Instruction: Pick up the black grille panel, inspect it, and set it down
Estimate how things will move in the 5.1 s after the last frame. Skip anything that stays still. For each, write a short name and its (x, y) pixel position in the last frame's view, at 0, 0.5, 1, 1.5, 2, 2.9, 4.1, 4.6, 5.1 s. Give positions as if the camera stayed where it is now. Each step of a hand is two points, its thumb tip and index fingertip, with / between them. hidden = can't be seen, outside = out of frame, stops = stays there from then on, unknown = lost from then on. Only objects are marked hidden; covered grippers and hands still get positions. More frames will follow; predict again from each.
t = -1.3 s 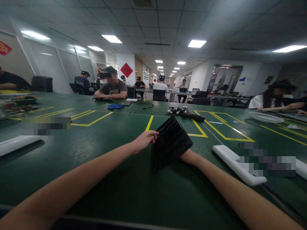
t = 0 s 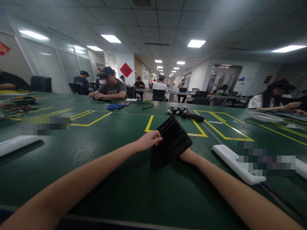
black grille panel: (170, 143) (172, 142) (171, 142) (171, 142) (171, 143) (124, 127) stops
left hand: (162, 139)/(159, 142) (165, 138)/(160, 143) (164, 138)/(159, 143) (159, 137)/(158, 136) (163, 146)/(162, 138) (127, 127)/(118, 128) (163, 152)/(163, 142) (147, 135)/(146, 135) unknown
right hand: (169, 147)/(161, 140) (171, 147)/(165, 140) (171, 147)/(164, 140) (171, 146)/(163, 140) (170, 147)/(163, 139) (190, 135)/(191, 132) (169, 143)/(171, 136) (190, 134)/(194, 130) (191, 134)/(194, 130)

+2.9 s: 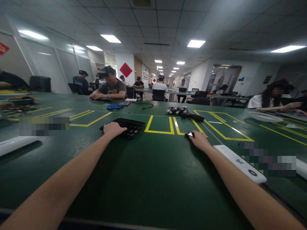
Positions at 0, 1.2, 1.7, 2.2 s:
left hand: (127, 128)/(117, 129) (163, 154)/(163, 143) (147, 136)/(146, 135) unknown
right hand: (190, 136)/(191, 133) (169, 144)/(171, 136) (191, 135)/(194, 131) (191, 135)/(194, 131)

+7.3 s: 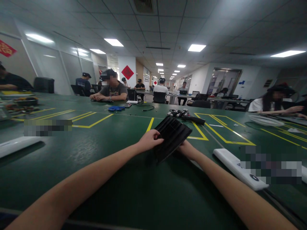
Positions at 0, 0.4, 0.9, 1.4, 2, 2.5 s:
black grille panel: (170, 138) (122, 125) (116, 128) stops
left hand: (162, 139)/(159, 137) (127, 126)/(119, 129) (135, 129)/(142, 125) (154, 140)/(153, 134) (143, 133)/(142, 132) (129, 120)/(130, 122)
right hand: (170, 145)/(168, 139) (194, 137)/(195, 133) (184, 137)/(188, 129) (175, 145)/(178, 138) (184, 136)/(187, 129) (191, 140)/(193, 134)

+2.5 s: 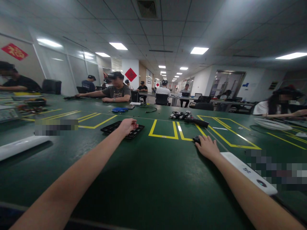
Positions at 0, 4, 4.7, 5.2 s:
black grille panel: (123, 130) (183, 146) (133, 126) (121, 129)
small black bracket with white label: (197, 140) hidden (200, 138) (210, 143)
left hand: (137, 122)/(138, 124) (176, 148)/(172, 141) (136, 127)/(128, 129) (140, 129)/(144, 129)
right hand: (197, 142)/(199, 137) (180, 150)/(176, 144) (200, 141)/(198, 135) (190, 144)/(188, 136)

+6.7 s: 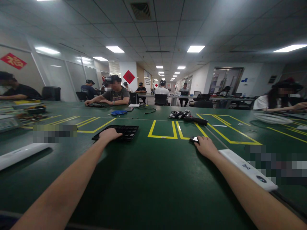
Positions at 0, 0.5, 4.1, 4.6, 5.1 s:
black grille panel: (148, 138) (168, 141) hidden (168, 138) (118, 132)
small black bracket with white label: (195, 140) (182, 144) hidden hidden (193, 139)
right hand: (195, 142)/(196, 139) (178, 148)/(175, 140) unknown

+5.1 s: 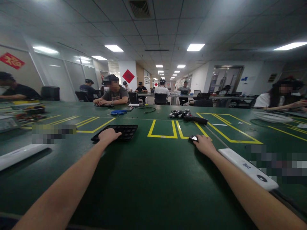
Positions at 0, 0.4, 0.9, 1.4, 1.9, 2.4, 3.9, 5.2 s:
black grille panel: (117, 133) (117, 134) (117, 134) (117, 134) (117, 134) (120, 135) (174, 150) (172, 150)
small black bracket with white label: (194, 139) (203, 142) (203, 142) (195, 140) (194, 140) (195, 140) hidden hidden
left hand: (121, 133)/(114, 135) (146, 138)/(147, 139) (148, 136)/(144, 137) (140, 128)/(138, 133) (148, 142)/(146, 144) (115, 127)/(112, 127) (155, 142)/(155, 142) (164, 146)/(160, 148)
right hand: (194, 141)/(196, 138) (179, 145)/(181, 136) (184, 142)/(183, 136) (195, 142)/(197, 139) (195, 142)/(196, 139) (195, 142)/(197, 140) (173, 153)/(166, 143) (171, 152)/(165, 145)

